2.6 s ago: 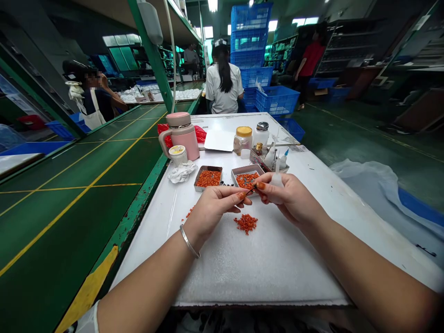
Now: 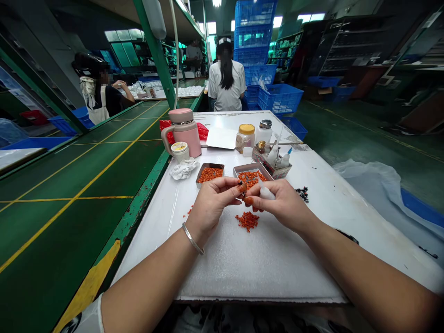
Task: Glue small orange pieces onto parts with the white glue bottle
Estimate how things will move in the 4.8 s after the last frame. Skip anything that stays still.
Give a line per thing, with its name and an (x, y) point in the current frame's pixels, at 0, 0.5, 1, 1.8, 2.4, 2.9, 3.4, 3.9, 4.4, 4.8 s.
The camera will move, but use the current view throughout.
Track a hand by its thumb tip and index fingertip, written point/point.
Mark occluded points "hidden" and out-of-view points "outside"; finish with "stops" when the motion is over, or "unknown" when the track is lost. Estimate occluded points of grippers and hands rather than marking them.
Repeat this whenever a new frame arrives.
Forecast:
white glue bottle: (266, 192) (265, 191) (273, 190) (269, 188) (265, 193) (269, 200) (271, 202) (270, 182) (212, 205) (212, 211)
small black part: (243, 195) (242, 196) (249, 193) (250, 198) (249, 197) (244, 194) (236, 185) (196, 153) (160, 138) (164, 140)
left hand: (246, 187)/(244, 186) (244, 186)/(244, 184) (247, 195)/(250, 195) (247, 198)/(250, 199) (242, 198)/(248, 200) (242, 195)/(246, 196) (238, 187)/(238, 186) (200, 158)/(200, 155) (162, 141)/(167, 140) (167, 144)/(166, 143)
right hand: (243, 200)/(248, 204) (244, 198)/(247, 204) (250, 191)/(252, 195) (250, 200)/(255, 199) (251, 204)/(254, 202) (263, 215)/(267, 218) (265, 213)/(264, 217) (251, 190)/(254, 191) (209, 209)/(206, 207) (216, 211)/(212, 213)

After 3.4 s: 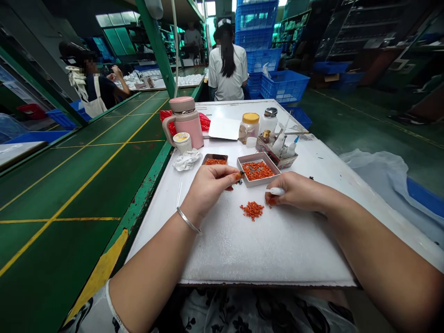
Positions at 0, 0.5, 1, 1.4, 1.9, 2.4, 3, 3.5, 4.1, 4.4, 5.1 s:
white glue bottle: (276, 191) (277, 170) (216, 195) (217, 201) (238, 184) (283, 166) (277, 172) (276, 173) (276, 173) (277, 174) (282, 171)
small black part: (242, 174) (201, 141) (163, 125) (168, 128) (198, 142) (251, 182) (252, 182) (249, 182) stops
left hand: (244, 176)/(244, 175) (205, 145)/(205, 143) (165, 128)/(170, 128) (171, 132)/(170, 131) (202, 146)/(201, 143) (250, 183)/(251, 186) (248, 183)/(250, 187) (243, 183)/(247, 186) (243, 182)/(246, 185) (243, 181)/(247, 185) (249, 180)/(250, 182)
right hand: (270, 202)/(269, 206) (257, 179)/(259, 180) (214, 199)/(211, 198) (221, 201)/(216, 203) (224, 192)/(227, 198) (257, 175)/(257, 173) (255, 185)/(256, 184) (253, 179)/(254, 184) (252, 178)/(253, 185) (251, 178)/(253, 185) (254, 174)/(254, 174)

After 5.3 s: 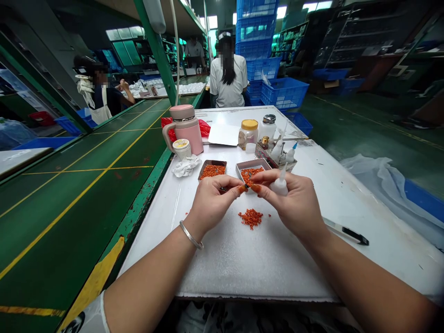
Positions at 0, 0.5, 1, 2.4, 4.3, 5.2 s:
white glue bottle: (280, 184) (297, 172) (277, 195) (295, 180) hidden (293, 177)
right hand: (252, 184)/(251, 183) (283, 166)/(279, 152) (256, 193)/(248, 185) (271, 180)/(277, 159) unknown

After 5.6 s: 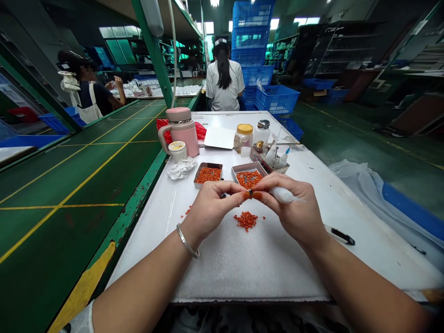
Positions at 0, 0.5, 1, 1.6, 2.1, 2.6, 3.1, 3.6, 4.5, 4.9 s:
white glue bottle: (282, 194) (284, 192) (285, 191) (257, 229) (292, 172) (286, 173) (291, 174) (313, 179) (305, 183) (306, 183)
small black part: (251, 192) (251, 192) (250, 191) (229, 172) (237, 180) (238, 183) (238, 182) (240, 183) stops
left hand: (252, 195)/(251, 199) (252, 194)/(251, 200) (251, 193)/(249, 198) (229, 174)/(229, 176) (237, 182)/(236, 183) (238, 183)/(238, 186) (239, 183)/(239, 187) stops
right hand: (252, 194)/(254, 193) (253, 191)/(255, 192) (256, 186)/(259, 189) (259, 232)/(248, 235) (277, 170)/(270, 165) (277, 172)/(264, 174) (281, 172)/(279, 170) (292, 179)/(300, 168) (288, 183)/(294, 174) (287, 185)/(294, 174)

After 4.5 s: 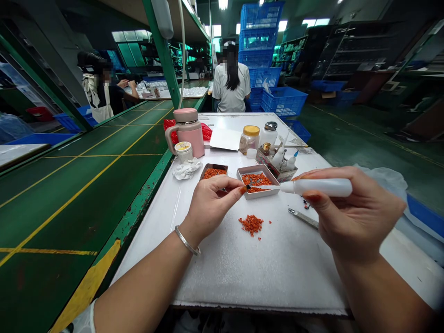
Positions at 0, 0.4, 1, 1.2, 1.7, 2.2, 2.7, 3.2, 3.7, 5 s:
white glue bottle: (318, 188) (318, 189) (318, 189) (318, 189) (319, 189) (330, 180) (273, 215) (263, 233) (291, 192) (285, 192)
small black part: (248, 187) (248, 187) (248, 187) (248, 187) (248, 186) (248, 185) (231, 171) (228, 170) (256, 195) (257, 196)
left hand: (246, 188)/(248, 190) (246, 188)/(248, 191) (246, 188)/(248, 191) (247, 188)/(248, 192) (247, 188)/(248, 191) (247, 188)/(248, 190) (232, 174)/(230, 174) (229, 171)/(229, 173) (255, 196)/(255, 199) (255, 197)/(255, 202)
right hand: (299, 188)/(305, 178) (298, 189)/(306, 179) (299, 189)/(304, 179) (299, 189)/(304, 179) (300, 189)/(305, 179) (319, 179)/(315, 174) (264, 225)/(264, 223) (266, 235)/(269, 240) (265, 197)/(267, 201) (260, 194)/(264, 198)

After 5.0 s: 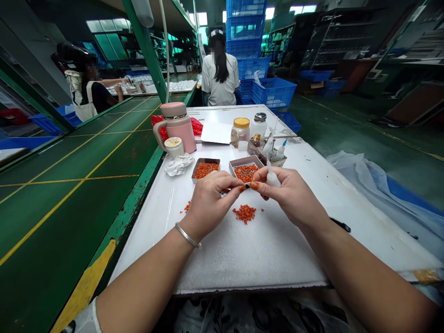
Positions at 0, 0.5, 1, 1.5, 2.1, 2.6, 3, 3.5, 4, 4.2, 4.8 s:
white glue bottle: (273, 179) (280, 186) (272, 194) (276, 186) (277, 187) (277, 188) (276, 189) (276, 192) (273, 200) stops
left hand: (245, 186)/(246, 191) (247, 185)/(247, 188) (247, 185)/(250, 188) (248, 187)/(250, 190) (248, 187)/(250, 189) (249, 187)/(250, 188) (250, 186)/(251, 188) (250, 187)/(253, 190) (246, 191)/(249, 192) (246, 191)/(247, 194) (248, 194)/(253, 197)
right hand: (249, 183)/(254, 187) (254, 182)/(250, 180) (258, 188)/(246, 183) (249, 184)/(249, 175) (251, 185)/(248, 177) (248, 184)/(248, 184) (249, 185)/(250, 186) (252, 187)/(249, 191) (251, 192)/(243, 187) (252, 192)/(244, 187) (255, 191)/(246, 185)

